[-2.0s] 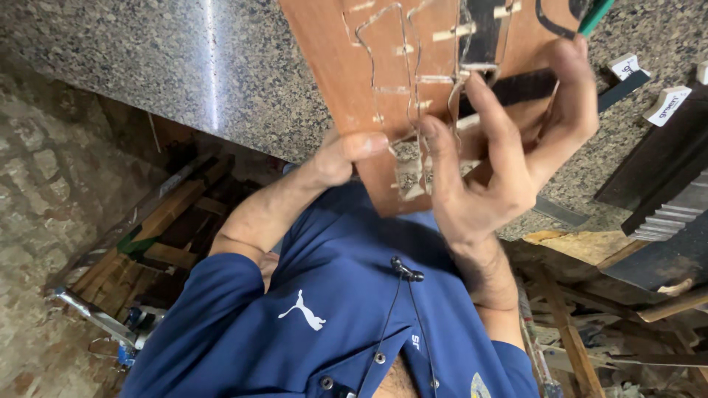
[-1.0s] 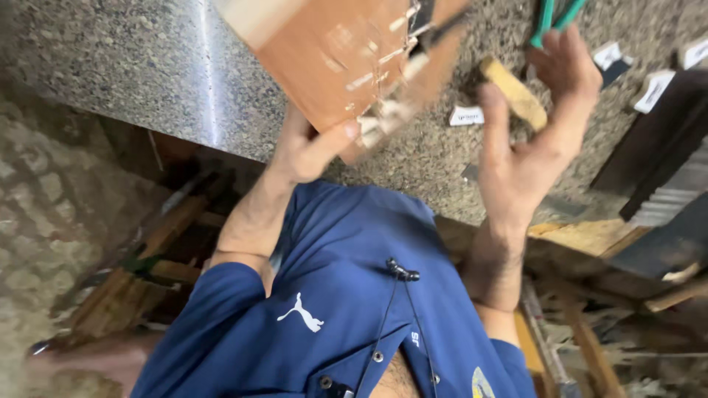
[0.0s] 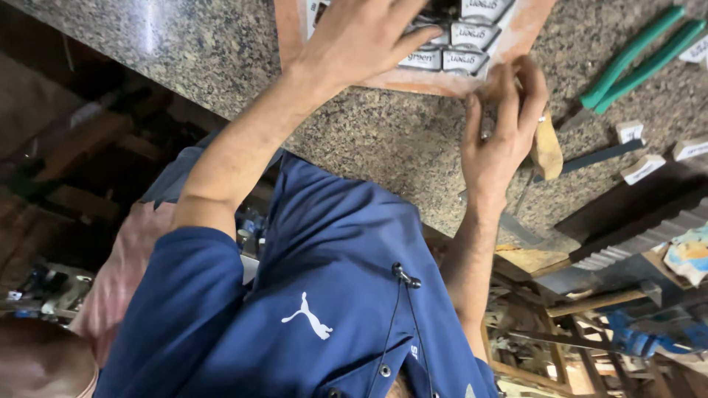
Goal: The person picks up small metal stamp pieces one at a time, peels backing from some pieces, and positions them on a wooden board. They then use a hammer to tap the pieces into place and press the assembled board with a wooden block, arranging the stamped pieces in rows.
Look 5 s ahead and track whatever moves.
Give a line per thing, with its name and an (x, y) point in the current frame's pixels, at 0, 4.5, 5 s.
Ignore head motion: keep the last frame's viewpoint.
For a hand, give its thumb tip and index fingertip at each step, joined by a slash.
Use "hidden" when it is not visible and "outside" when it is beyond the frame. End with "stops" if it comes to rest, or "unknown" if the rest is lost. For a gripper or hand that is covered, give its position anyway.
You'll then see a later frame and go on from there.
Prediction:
wooden die board with cutouts: (426, 42) (434, 55) (463, 47)
green-handled pliers: (619, 75) (651, 79) (608, 70)
right hand: (478, 100)/(507, 69) outside (493, 110)/(522, 83)

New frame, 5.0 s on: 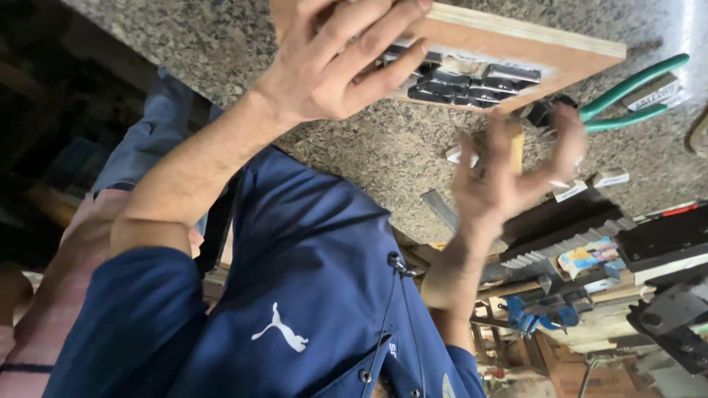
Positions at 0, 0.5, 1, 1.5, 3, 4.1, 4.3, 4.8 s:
wooden die board with cutouts: (476, 61) (460, 50) (461, 56) (485, 63) (367, 137) (326, 120) (327, 122) (329, 125)
left hand: (386, 57)/(412, 37) (378, 53)/(398, 38) (379, 61)/(396, 43) (387, 72)/(399, 62) (326, 115)/(336, 87) (288, 113)/(243, 58) (289, 116)/(246, 59) (301, 122)/(260, 64)
right hand: (479, 125)/(512, 106) (431, 91)/(479, 56) (434, 94)/(476, 61) (493, 120)/(532, 109) (366, 195)/(385, 202) (354, 152)/(356, 143) (360, 151)/(363, 144) (339, 150)/(358, 138)

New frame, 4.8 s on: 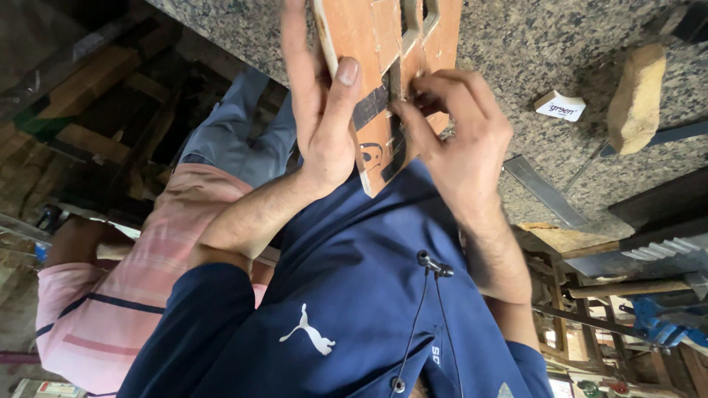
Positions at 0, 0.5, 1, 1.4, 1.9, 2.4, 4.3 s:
wooden die board with cutouts: (385, 72) (390, 72) (392, 76) (393, 78) (397, 80) (406, 81) hidden
left hand: (350, 71)/(301, 6) (359, 74)/(313, 6) (358, 74)/(311, 5) (361, 77)/(316, 7) (367, 80)/(323, 16) (378, 76)/(334, 7) unknown
right hand: (400, 104)/(422, 85) (416, 107)/(420, 94) (422, 103)/(427, 91) (408, 107)/(426, 92) (416, 105)/(433, 89) (487, 61)/(488, 53) (416, 199)/(466, 177)

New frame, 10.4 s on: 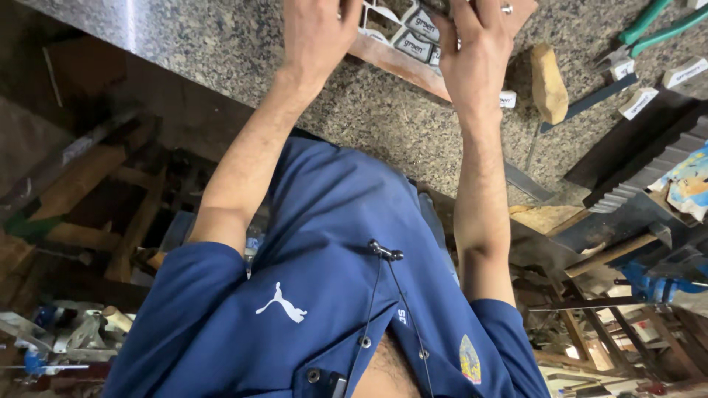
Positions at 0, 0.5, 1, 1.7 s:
wooden die board with cutouts: (415, 39) (421, 36) (424, 37) (425, 23)
right hand: (442, 22)/outside (455, 28)/outside (460, 33)/outside (455, 39)/(459, 6)

